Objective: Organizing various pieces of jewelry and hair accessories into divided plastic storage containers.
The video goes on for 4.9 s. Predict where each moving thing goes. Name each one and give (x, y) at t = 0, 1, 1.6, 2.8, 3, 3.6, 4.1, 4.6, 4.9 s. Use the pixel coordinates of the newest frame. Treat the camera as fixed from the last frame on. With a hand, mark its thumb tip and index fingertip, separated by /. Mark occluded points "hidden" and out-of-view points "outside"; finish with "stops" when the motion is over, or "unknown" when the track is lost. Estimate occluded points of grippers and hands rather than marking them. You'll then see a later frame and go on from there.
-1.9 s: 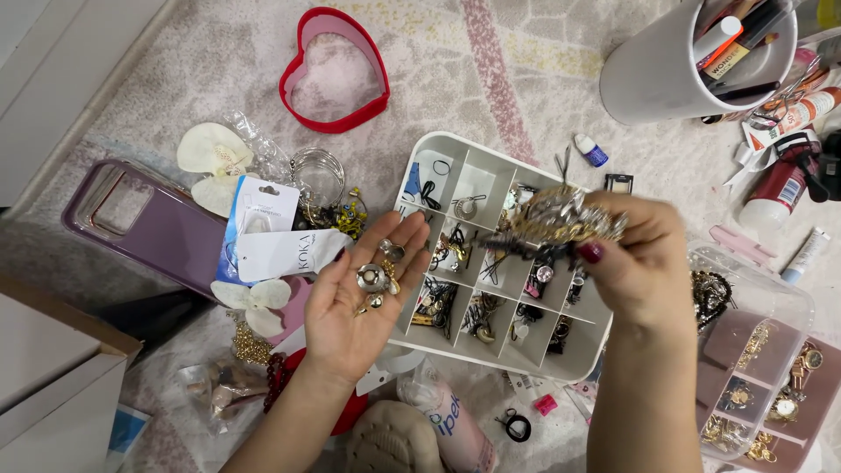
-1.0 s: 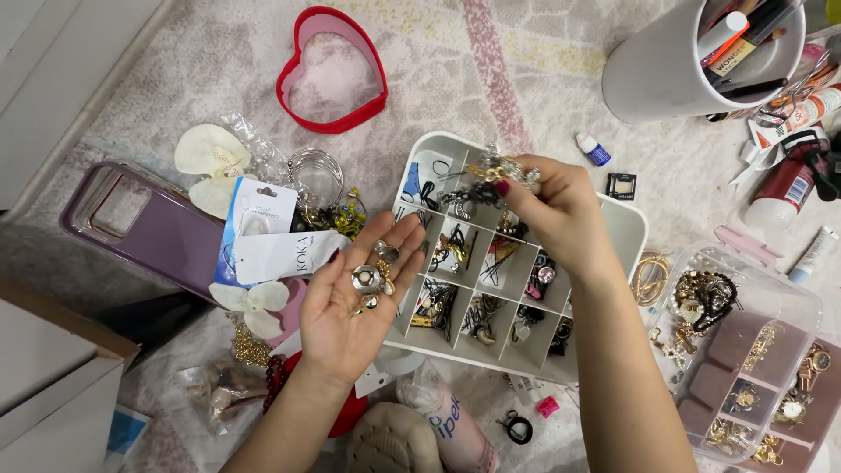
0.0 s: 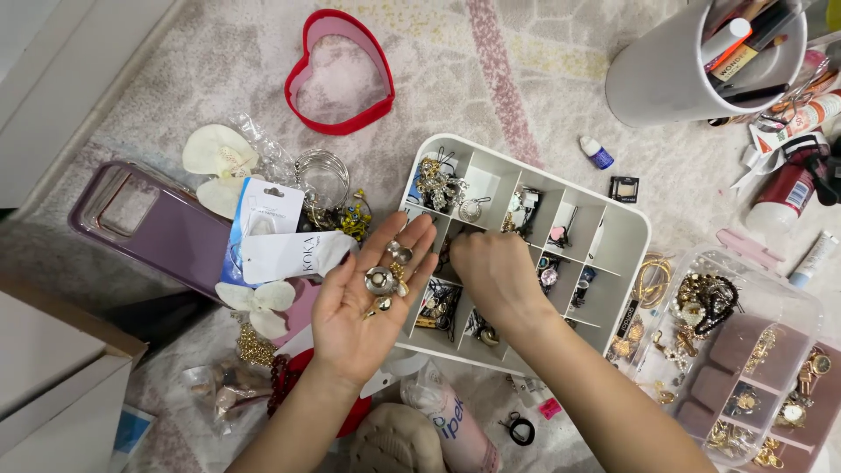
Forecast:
handful of silver and gold earrings: (386, 277) (421, 289) (416, 286) (420, 277) (426, 276) (425, 278) (423, 284) (427, 289) (452, 307)
gold leaf earring: hidden hidden hidden hidden hidden hidden (446, 280) (458, 307) (492, 315)
left hand: (352, 251)/(401, 217) (396, 261)/(450, 234) (395, 262)/(443, 235) (439, 280)/(441, 263) (448, 278)/(448, 255) (414, 252)/(452, 234) (391, 259)/(445, 222) (403, 268)/(454, 234) (449, 291)/(481, 260)
right hand: (472, 258)/(473, 263) (477, 276)/(470, 272) (471, 261)/(483, 263) (492, 273)/(484, 284) (492, 267)/(483, 282) (483, 263)/(505, 271) (453, 302)/(454, 292) (472, 328)/(463, 313) (502, 339)/(496, 330)

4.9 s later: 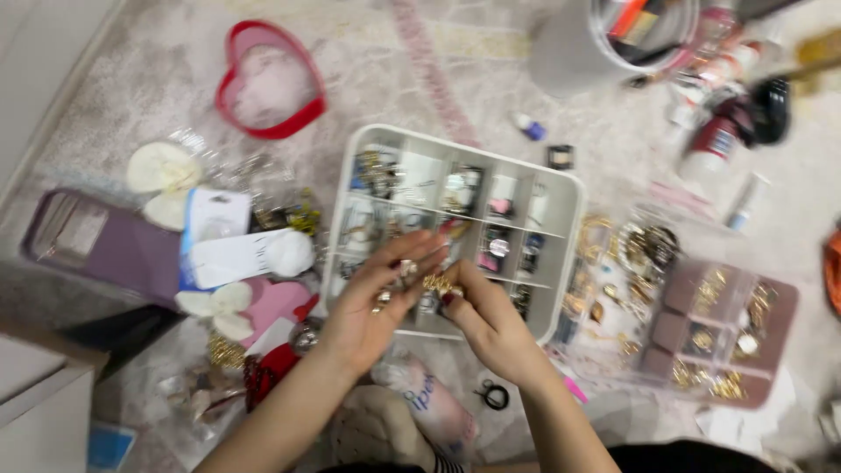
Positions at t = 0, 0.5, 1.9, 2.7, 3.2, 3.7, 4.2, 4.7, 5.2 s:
handful of silver and gold earrings: (396, 281) hidden (582, 361) (575, 369) (512, 429) (314, 247) (340, 227) (348, 228) (377, 233)
gold leaf earring: (439, 284) (734, 358) hidden hidden hidden hidden hidden hidden hidden
small gold earring: hidden hidden (652, 373) (622, 346) hidden hidden hidden hidden hidden
left hand: (389, 266)/(418, 232) (336, 233)/(363, 203) (567, 322)/(613, 306) (579, 338)/(617, 317) (503, 395)/(538, 357) (309, 213)/(333, 176) (340, 199)/(369, 169) (345, 200)/(374, 173) (374, 207)/(401, 186)
right hand: (451, 304)/(445, 297) (735, 369)/(726, 363) (654, 385)/(674, 350) (619, 350)/(637, 340) (607, 350)/(619, 326) (444, 174)/(431, 168) (441, 163)/(438, 166) (467, 180)/(458, 171) (492, 163)/(487, 157)

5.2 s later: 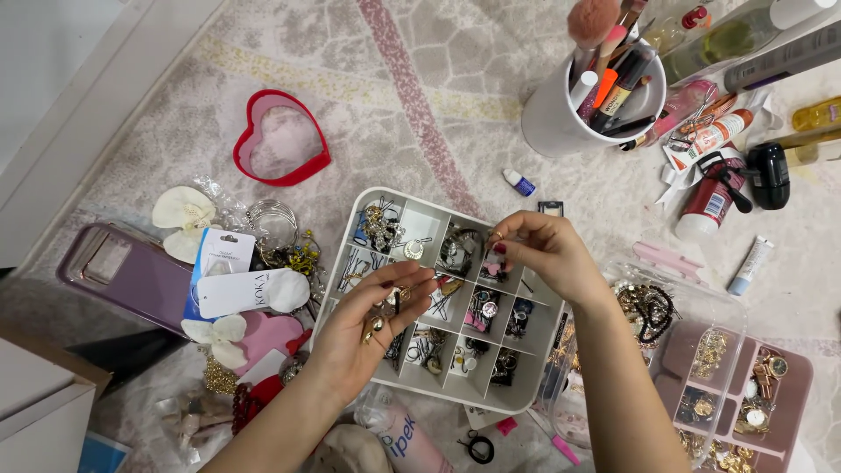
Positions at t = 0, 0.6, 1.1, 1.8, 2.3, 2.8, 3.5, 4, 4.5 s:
handful of silver and gold earrings: (385, 311) (393, 305) (383, 304) (390, 303) (399, 305) (404, 319) (375, 378) (370, 364) (343, 294)
left hand: (384, 287)/(411, 268) (384, 278)/(422, 263) (376, 275)/(414, 258) (371, 267)/(419, 253) (380, 270)/(429, 257) (389, 283)/(432, 276) (381, 353)/(412, 331) (377, 322)/(413, 310) (345, 264)/(366, 248)
right hand: (501, 247)/(497, 241) (508, 263)/(504, 263) (521, 240)/(510, 249) (474, 243)/(472, 242) (475, 298)/(469, 286) (431, 323)/(428, 296) outside/(689, 463) outside/(775, 465) (568, 315)/(567, 290)

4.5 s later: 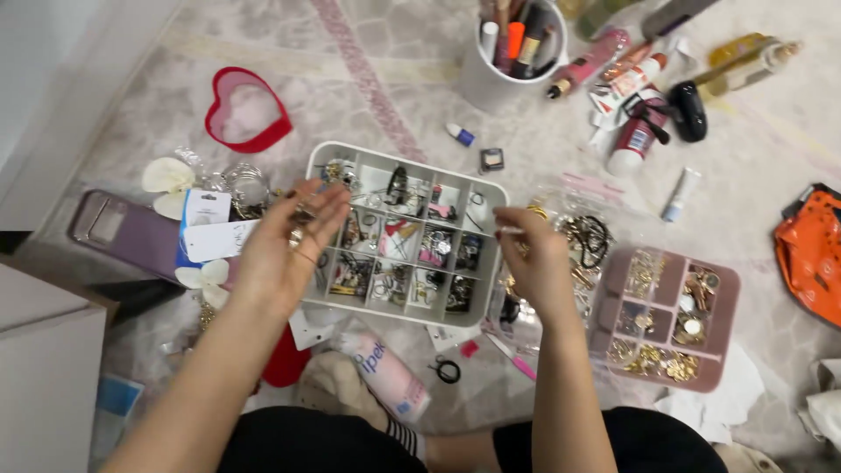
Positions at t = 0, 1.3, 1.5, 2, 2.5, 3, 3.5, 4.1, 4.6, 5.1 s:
handful of silver and gold earrings: (298, 225) (319, 227) (322, 227) (336, 230) (344, 236) (364, 244) (413, 287) (368, 253) (346, 221) (343, 208)
left hand: (296, 197)/(316, 184) (305, 191)/(343, 186) (304, 192)/(345, 180) (316, 196)/(359, 184) (315, 200)/(366, 186) (363, 219)/(387, 195) (416, 267)/(435, 260) (374, 233)/(394, 220) (339, 207)/(357, 206) (332, 192)/(357, 189)
right hand: (505, 232)/(501, 210) (422, 173)/(415, 146) (414, 188)/(420, 189) (414, 193)/(421, 189) (418, 196)/(418, 197) (441, 210)/(443, 197) (446, 273)/(437, 256) (662, 348)/(667, 334) (429, 183)/(414, 165) (408, 190)/(404, 184)

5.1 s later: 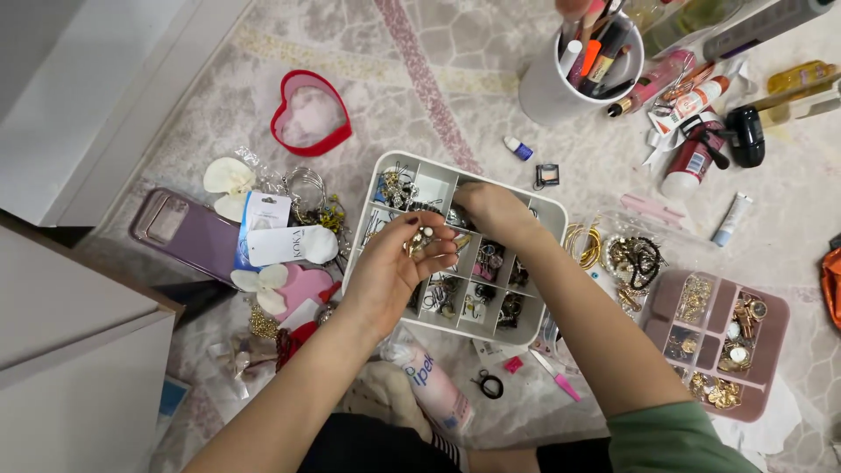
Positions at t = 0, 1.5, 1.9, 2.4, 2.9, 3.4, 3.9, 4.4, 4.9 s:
handful of silver and gold earrings: (419, 240) (409, 230) (418, 223) (404, 219) (379, 224) (389, 234) (394, 233) (391, 235) (401, 234)
silver ring: hidden (491, 196) (466, 183) hidden hidden hidden hidden hidden hidden
left hand: (410, 223)/(436, 222) (403, 214)/(426, 205) (412, 224)/(424, 199) (397, 215)/(414, 195) (379, 201)/(390, 210) (390, 215)/(401, 223) (391, 221)/(404, 223) (389, 222)/(401, 223) (390, 228)/(408, 220)
right hand: (467, 215)/(463, 208) (535, 172)/(481, 172) (474, 188)/(460, 165) (513, 184)/(506, 175) (484, 212)/(474, 206) (492, 210)/(489, 198) (520, 211)/(516, 202) (528, 224)/(529, 212) (535, 226)/(531, 222)

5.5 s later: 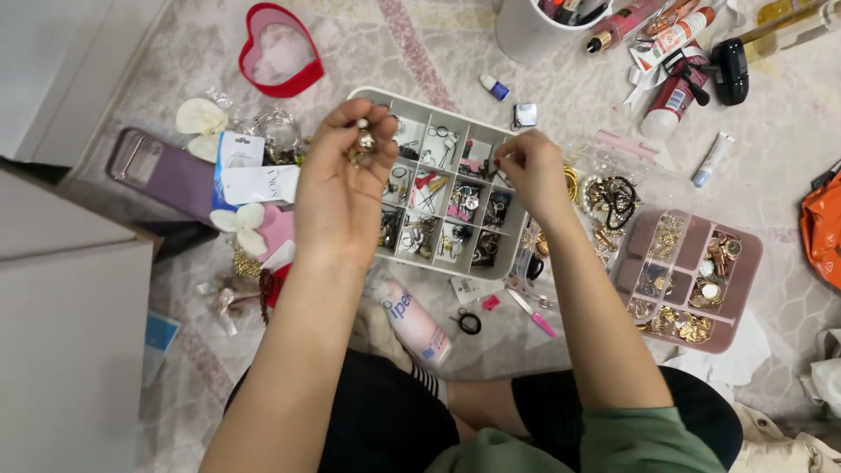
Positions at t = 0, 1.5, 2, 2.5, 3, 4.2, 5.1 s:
handful of silver and gold earrings: (363, 139) hidden (407, 177) (413, 160) (414, 166) (627, 323) (657, 349)
thin metal hair clip: (502, 175) (450, 175) (440, 175) (436, 219) hidden hidden hidden
left hand: (346, 126)/(356, 105) (444, 177)/(438, 180) (412, 154)/(429, 168) (408, 153)/(417, 142) (415, 147)/(416, 151) (638, 325)/(647, 326) (656, 364)/(650, 357)
right hand: (502, 165)/(501, 159) (460, 185)/(463, 172) (468, 188)/(460, 170) (448, 212)/(439, 206) (424, 245)/(427, 251) (665, 360)/(660, 362) (690, 355)/(686, 330)

